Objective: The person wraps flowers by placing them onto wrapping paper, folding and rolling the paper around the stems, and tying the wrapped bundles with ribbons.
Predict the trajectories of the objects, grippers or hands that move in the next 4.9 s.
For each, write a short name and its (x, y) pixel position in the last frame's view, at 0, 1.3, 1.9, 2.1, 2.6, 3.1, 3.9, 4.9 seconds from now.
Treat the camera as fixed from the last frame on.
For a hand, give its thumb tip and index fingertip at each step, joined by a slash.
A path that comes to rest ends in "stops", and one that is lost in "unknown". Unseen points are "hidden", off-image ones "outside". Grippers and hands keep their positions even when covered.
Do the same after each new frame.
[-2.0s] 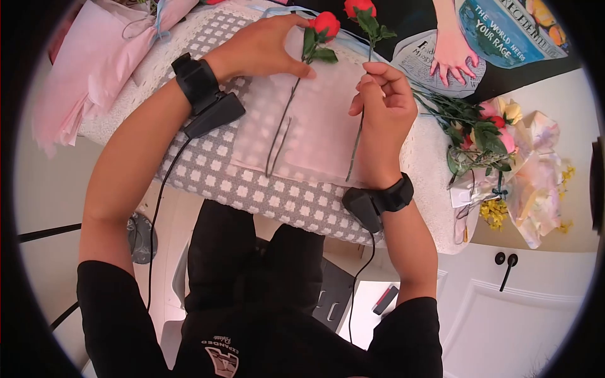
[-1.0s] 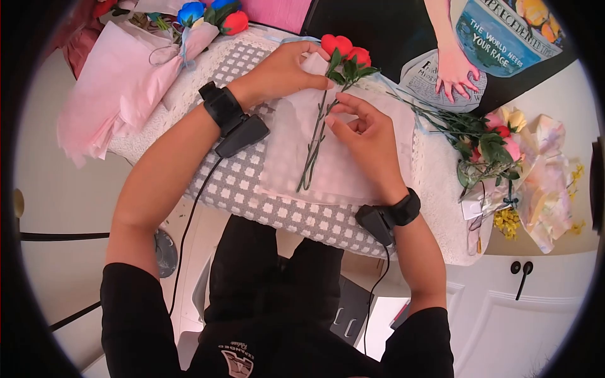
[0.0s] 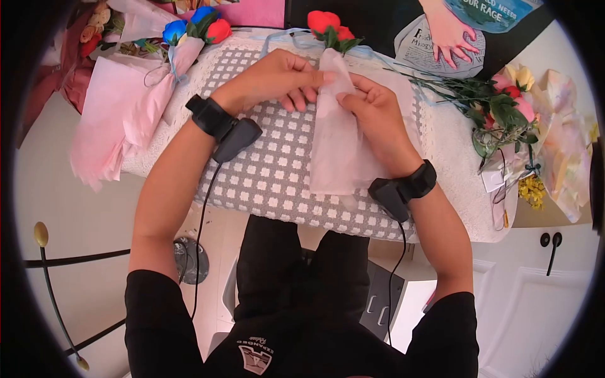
bunch of red roses: (332, 32) (335, 20) (323, 14) (328, 17) (326, 17) (326, 12) (334, 1) (413, 46)
pale pink wrapping paper: (344, 130) (355, 129) (358, 106) (363, 108) (362, 109) (362, 106) (366, 94) (326, 87)
left hand: (329, 77)/(313, 90) (343, 95)/(336, 102) (331, 86)/(334, 88) (332, 89)/(335, 90) (330, 88)/(335, 87) (329, 86)/(335, 86) (316, 71)/(334, 63) (328, 72)/(344, 85)
right hand: (342, 96)/(332, 78) (349, 80)/(347, 72) (495, 86)/(468, 123) (577, 185)/(548, 243) unknown

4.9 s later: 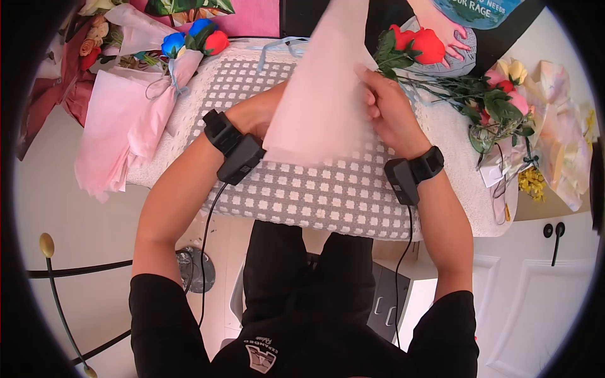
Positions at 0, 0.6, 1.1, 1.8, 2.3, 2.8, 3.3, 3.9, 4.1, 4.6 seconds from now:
bunch of red roses: (405, 49) (435, 70) (427, 78) (458, 91) (457, 95) (457, 94) (466, 98) (465, 76) outside outside
pale pink wrapping paper: (323, 94) (330, 62) (316, 65) (361, 47) (361, 46) (362, 52) (360, 47) (379, 50) (345, 74) (352, 74)
left hand: (324, 80)/(340, 92) (333, 90)/(348, 102) (317, 99)/(320, 87) (337, 92)/(335, 67) (316, 54)/(322, 57) (314, 53)/(317, 53) (296, 51)/(291, 48) (351, 88)/(362, 69) (332, 59)/(341, 52) (317, 53)/(324, 51)
right hand: (361, 67)/(365, 92) (385, 60)/(384, 76) (382, 64)/(380, 79) (419, 60)/(406, 73) (417, 59)/(403, 71) (413, 58)/(403, 73) (410, 63)/(404, 81) (401, 55)/(384, 72) (414, 48)/(403, 44) (401, 54)/(389, 53)

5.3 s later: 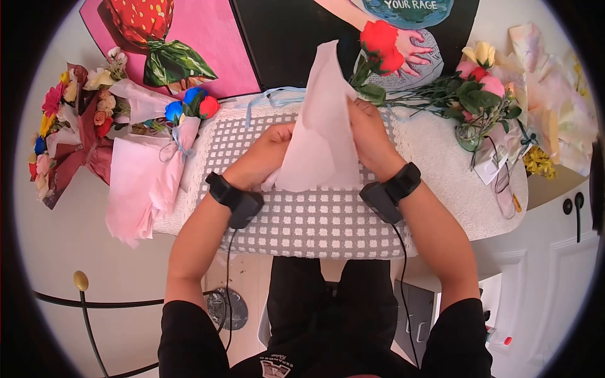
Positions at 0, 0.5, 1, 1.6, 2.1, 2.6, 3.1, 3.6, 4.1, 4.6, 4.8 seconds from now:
bunch of red roses: (374, 60) (399, 68) (419, 82) (423, 85) (425, 89) (412, 86) (349, 47) (360, 53) (369, 54) (376, 56) (376, 61)
pale pink wrapping paper: (321, 132) (325, 95) (322, 90) (320, 86) (320, 85) (327, 98) (303, 127) (313, 136) (302, 128) (310, 128) (309, 128)
left hand: (310, 140)/(321, 135) (293, 122)/(323, 133) (288, 112)/(300, 124) (273, 104)/(285, 107) (274, 105)/(273, 104) (316, 141)/(314, 123) (294, 125)/(298, 123) (299, 128)/(305, 130) (301, 135)/(317, 132) (311, 144)/(324, 140) (312, 147)/(326, 143)
right hand: (338, 91)/(336, 115) (359, 83)/(355, 105) (377, 83)/(369, 104) (375, 82)/(369, 100) (379, 83)/(370, 104) (357, 92)/(352, 112) (347, 81)/(343, 79) (345, 91)/(338, 94) (342, 95)/(328, 101) (350, 81)/(339, 99) (350, 83)/(337, 98)

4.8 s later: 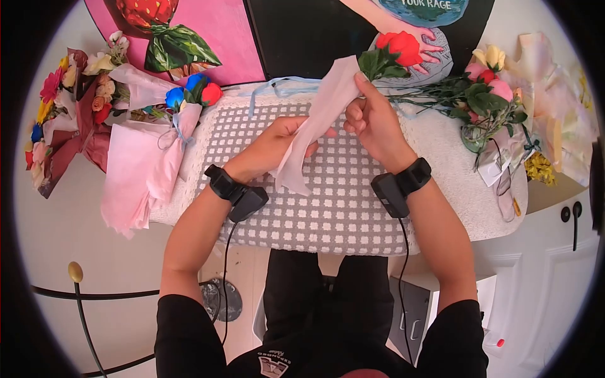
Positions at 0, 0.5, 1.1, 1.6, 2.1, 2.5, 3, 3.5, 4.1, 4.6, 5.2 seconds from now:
bunch of red roses: (389, 56) (407, 70) (429, 79) (432, 84) (413, 79) (387, 42) (392, 69) (379, 60) (385, 63) (344, 17) (307, 22)
pale pink wrapping paper: (318, 119) (327, 106) (339, 89) (334, 91) (331, 111) (313, 113) (321, 110) (307, 129) (320, 109) (292, 89) (275, 87)
left hand: (320, 139)/(334, 136) (305, 119)/(331, 130) (308, 115)/(308, 94) (288, 100)/(287, 103) (320, 132)/(323, 121) (310, 120)/(321, 130) (304, 121)/(303, 115) (312, 123)/(322, 137) (313, 123)/(319, 123) (293, 103)/(303, 122) (278, 90)/(292, 106)
right hand: (362, 75)/(347, 91) (375, 77)/(364, 92) (391, 77)/(379, 95) (394, 74)/(383, 98) (373, 78)/(360, 103) (351, 80)/(342, 91) (349, 85)/(344, 98) (349, 85)/(344, 94) (349, 86)/(347, 99) (348, 88)/(345, 87) (338, 116)/(340, 99)

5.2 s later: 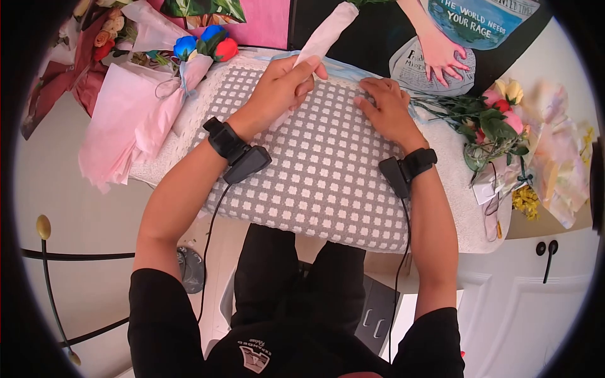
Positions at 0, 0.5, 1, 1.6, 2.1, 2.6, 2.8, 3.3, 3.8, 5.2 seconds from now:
bunch of red roses: (367, 3) (395, 9) (415, 17) (412, 33) (422, 36) (422, 43) (420, 41) (413, 47) (375, 69) hidden
pale pink wrapping paper: (312, 55) (329, 76) (342, 83) (342, 103) (356, 107) (345, 105) (342, 107) (344, 117) (330, 146) (322, 156)
light blue ribbon: (340, 70) (352, 72) (352, 90) (316, 68) (338, 70) (357, 122) (361, 125) (341, 96) (343, 98) (345, 110)
left hand: (315, 59)/(322, 79) (317, 60)/(340, 93) (335, 76)/(347, 83) (334, 82)/(335, 89) (286, 37)/(305, 42) (328, 85)/(336, 105) (332, 89)/(344, 109) (332, 82)/(338, 91) (347, 112)/(348, 112) (348, 129)/(342, 141)
right hand: (359, 103)/(362, 87) (363, 85)/(359, 73) (357, 84)/(349, 77) (359, 87)/(357, 90) (369, 91)/(369, 97) (363, 86)/(359, 90) (361, 87)/(356, 89) (361, 96)/(356, 98) (342, 118)/(344, 130) (378, 89)/(366, 72)

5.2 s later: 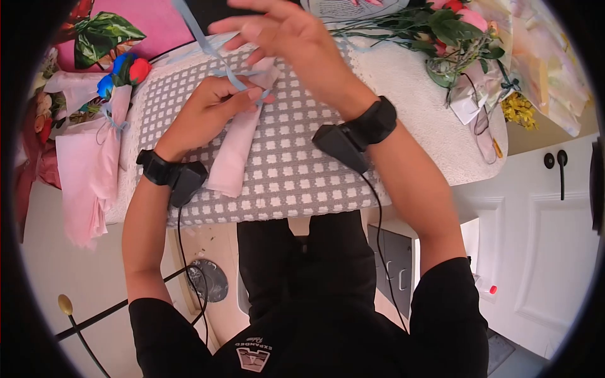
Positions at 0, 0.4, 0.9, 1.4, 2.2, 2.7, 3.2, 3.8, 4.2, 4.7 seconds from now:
bunch of red roses: hidden (264, 21) (259, 16) (259, 12) (271, 17) (278, 25) (280, 24) (277, 23) (257, 9) (151, 24)
pale pink wrapping paper: (241, 132) (234, 128) (231, 121) (241, 115) (210, 99) (199, 96) (197, 99) (204, 107) (189, 97) (119, 128)
light blue ribbon: (232, 76) (240, 83) (230, 72) (226, 63) (234, 69) (228, 73) (229, 77) (238, 78) (220, 64) (136, 90)
left hand: (257, 92)/(261, 107) (242, 76)/(246, 96) (241, 75)/(242, 78) (239, 68)/(240, 68) (204, 48)/(215, 57) (193, 45)/(204, 54) (208, 48)/(221, 62) (223, 69)/(231, 76) (205, 59)/(218, 64) (120, 91)/(135, 92)
right hand: (250, 35)/(232, 26) (257, 75)/(260, 72) (247, 85)/(256, 77) (251, 76)/(251, 69) (245, 70)/(253, 73) (244, 84)/(255, 83) (244, 76)/(252, 77) (254, 69)/(256, 65) (249, 52)/(252, 49) (255, 53)/(258, 58)

